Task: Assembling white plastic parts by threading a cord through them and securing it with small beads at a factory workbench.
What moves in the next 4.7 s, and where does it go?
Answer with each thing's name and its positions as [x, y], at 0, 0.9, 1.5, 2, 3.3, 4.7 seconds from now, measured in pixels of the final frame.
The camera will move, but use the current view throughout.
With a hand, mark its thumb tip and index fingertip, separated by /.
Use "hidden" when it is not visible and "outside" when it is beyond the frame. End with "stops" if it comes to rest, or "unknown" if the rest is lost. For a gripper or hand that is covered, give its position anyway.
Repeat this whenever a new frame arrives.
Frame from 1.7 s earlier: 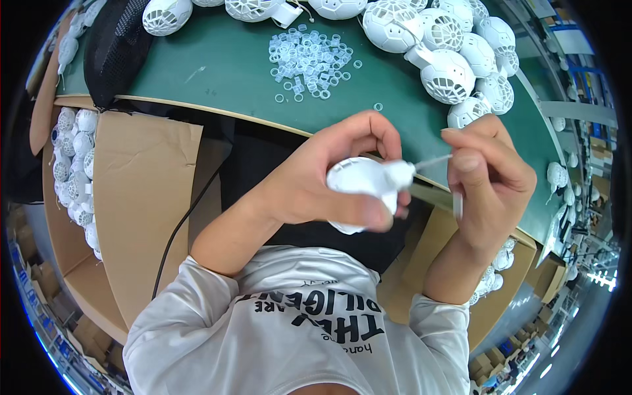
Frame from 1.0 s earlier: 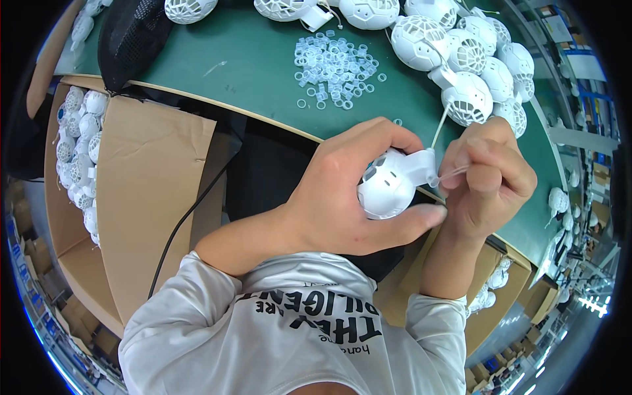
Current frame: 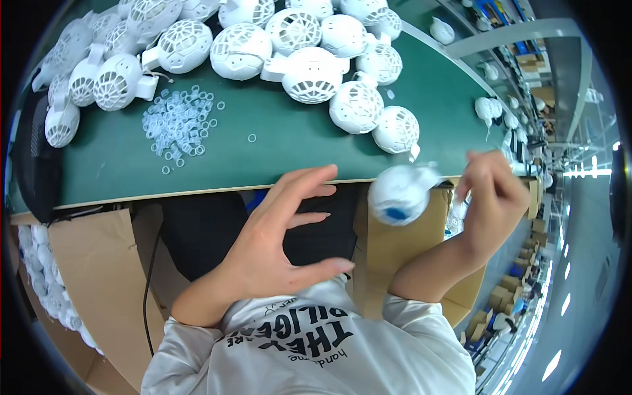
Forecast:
white plastic ball housing with wires: [396, 129] [326, 218] [268, 234] [221, 224] [227, 215] [290, 225]
small clear plastic ring: [252, 138] [252, 138] [252, 138] [252, 138] [302, 141] [330, 203]
left hand: [346, 262]/[340, 175] [336, 266]/[332, 177] [293, 259]/[285, 185] [239, 224]/[247, 171] [238, 209]/[229, 150] [305, 225]/[300, 200]
right hand: [476, 160]/[466, 158] [365, 215]/[338, 186] [317, 201]/[308, 194] [292, 149]/[288, 118] [310, 148]/[296, 126] [363, 217]/[332, 185]

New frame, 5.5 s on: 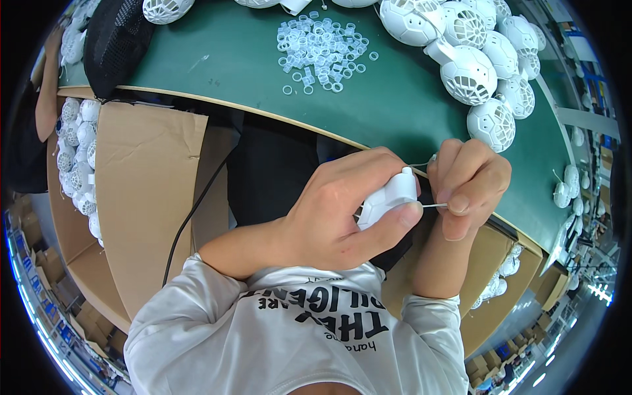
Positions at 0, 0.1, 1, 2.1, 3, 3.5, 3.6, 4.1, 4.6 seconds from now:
white plastic ball housing with wires: [385, 202] [381, 198] [369, 196] [324, 179] [326, 179] [330, 179] [329, 181] [343, 182] [366, 193]
small clear plastic ring: hidden hidden hidden [426, 96] [420, 105] [418, 115] [411, 126] [437, 150] [417, 188]
left hand: [407, 207]/[407, 187] [405, 210]/[403, 188] [393, 210]/[395, 183] [361, 174]/[371, 132] [364, 177]/[374, 137] [366, 176]/[376, 134] [363, 182]/[378, 141] [369, 177]/[388, 137] [392, 206]/[389, 167]
right hand: [452, 246]/[454, 205] [448, 247]/[448, 204] [468, 223]/[465, 187] [432, 101]/[420, 83] [430, 106]/[415, 97] [416, 125]/[413, 100] [412, 134]/[409, 107] [452, 160]/[445, 135] [477, 208]/[450, 167]

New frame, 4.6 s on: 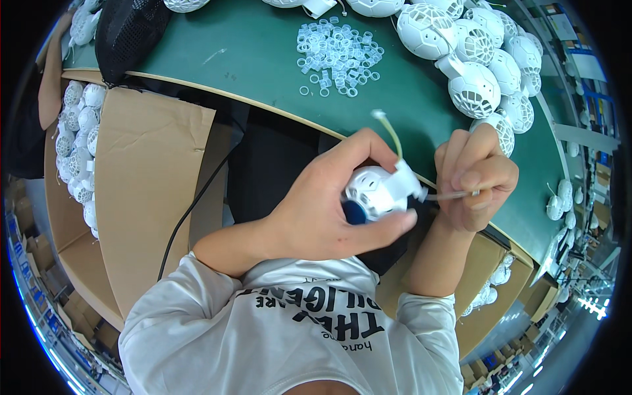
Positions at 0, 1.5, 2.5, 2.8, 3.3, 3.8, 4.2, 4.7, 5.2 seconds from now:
white plastic ball housing with wires: [517, 113] [517, 113] [513, 118] [549, 176] [415, 184] [404, 184] [416, 195] [378, 202] [315, 179]
white plastic ball housing with wires: hidden hidden [587, 157] [587, 157] [572, 113] [556, 91] [565, 184] hidden hidden
left hand: [398, 210]/[397, 173] [400, 228]/[412, 184] [408, 220]/[429, 189] [420, 249]/[448, 175] [434, 226]/[446, 149] [421, 219]/[432, 152] [434, 216]/[443, 163] [405, 214]/[410, 196] [332, 180]/[345, 156]
right hand: [480, 214]/[456, 175] [479, 232]/[467, 200] [509, 145]/[528, 117] [527, 192]/[577, 187] [571, 113]/[580, 101] [548, 99]/[562, 90] [554, 176]/[571, 162] [474, 191]/[470, 185] [389, 90]/[390, 73]

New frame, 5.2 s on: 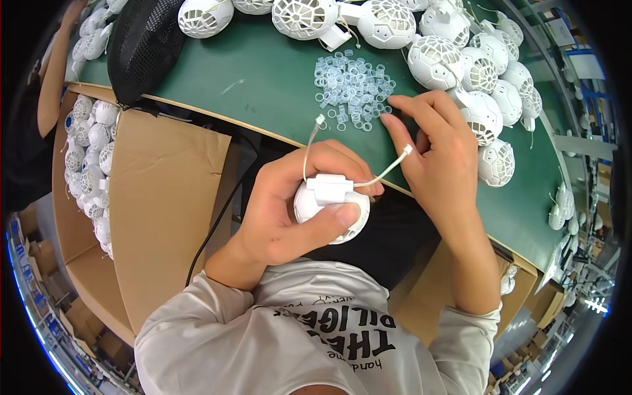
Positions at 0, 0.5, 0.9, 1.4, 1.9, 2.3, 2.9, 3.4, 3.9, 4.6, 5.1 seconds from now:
white plastic ball housing with wires: [332, 210] [350, 196] [360, 197] [361, 198] [386, 212] [388, 206] [375, 213] [369, 203] [294, 202] [335, 189] [355, 193]
small clear plastic ring: [387, 110] [443, 138] [438, 140] [445, 170] [426, 196] [431, 195] hidden hidden hidden hidden hidden
small clear plastic ring: hidden hidden hidden hidden hidden hidden hidden hidden hidden [425, 127] [441, 172]
left hand: [348, 213]/[360, 190] [378, 185]/[386, 159] [385, 186]/[394, 161] [391, 192]/[390, 168] [411, 214]/[409, 181] [416, 217]/[412, 168] [409, 221]/[407, 186] [405, 227]/[403, 185] [301, 195]/[334, 165] [367, 188]/[378, 171] [385, 189]/[384, 168]
right hand: [397, 121]/[398, 104] [450, 138]/[441, 120] [448, 143]/[436, 127] [441, 184]/[446, 157] [461, 203]/[472, 169] [459, 203]/[479, 168] [447, 217]/[466, 186] [443, 220]/[468, 191] [408, 110]/[406, 94] [431, 129]/[434, 118] [446, 177]/[452, 156]

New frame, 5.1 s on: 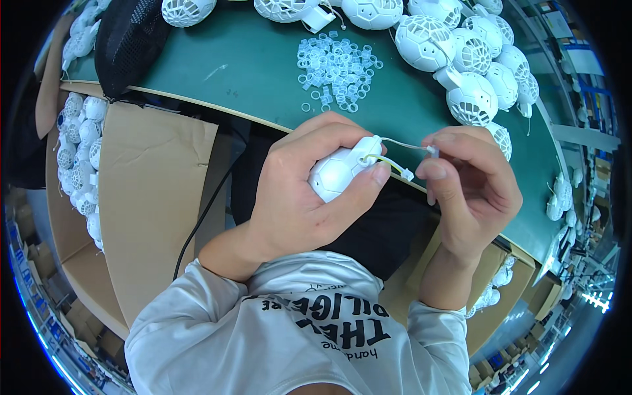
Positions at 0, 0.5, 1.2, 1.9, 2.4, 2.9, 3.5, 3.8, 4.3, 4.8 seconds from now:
white plastic ball housing with wires: [341, 176] [349, 191] [358, 202] [352, 205] [350, 206] [389, 215] [554, 184] [565, 213] hidden hidden
white plastic ball housing with wires: [529, 90] [529, 90] [529, 90] [529, 90] [529, 90] [529, 90] [529, 90] [529, 90] [556, 112] [359, 205]
small clear plastic ring: [433, 152] [408, 177] [413, 198] hidden hidden hidden hidden hidden hidden hidden
left hand: [373, 171]/[372, 150] [389, 208]/[393, 166] [396, 218]/[398, 165] [386, 214]/[389, 176] [387, 217]/[389, 182] [404, 253]/[422, 190] [419, 254]/[447, 205] [408, 232]/[432, 200] [398, 240]/[425, 202] [383, 215]/[395, 152]
right hand: [438, 158]/[444, 135] [422, 191]/[433, 158] [422, 212]/[440, 179] [415, 235]/[439, 199] [412, 238]/[436, 206] [450, 213]/[461, 199] [553, 202]/[573, 203] [519, 110]/[543, 88] [557, 140]/[567, 129] [423, 208]/[432, 166]

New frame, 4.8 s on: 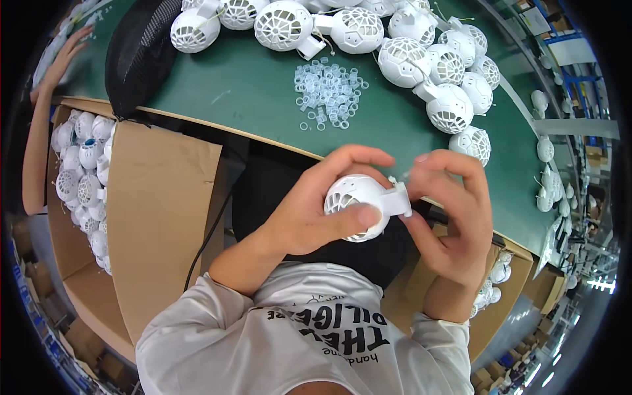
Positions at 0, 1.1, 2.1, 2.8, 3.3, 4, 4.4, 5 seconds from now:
white plastic ball housing with wires: [357, 207] [340, 195] [299, 181] [337, 181] [338, 173] [374, 188] [350, 194] [336, 190]
small clear plastic ring: hidden hidden hidden [402, 132] [402, 159] [422, 181] hidden hidden
left hand: [378, 217]/[385, 162] [371, 226]/[369, 159] [325, 186]/[342, 151] [347, 174]/[379, 153] [348, 166]/[376, 146] [396, 212]/[396, 154] [390, 210]/[389, 175] [378, 206]/[379, 178]
right hand: [413, 210]/[415, 169] [418, 196]/[422, 182] [376, 101]/[379, 94] [411, 125]/[389, 118] [409, 156]/[394, 136] [447, 167]/[456, 154] [403, 211]/[446, 174] [419, 224]/[440, 184]

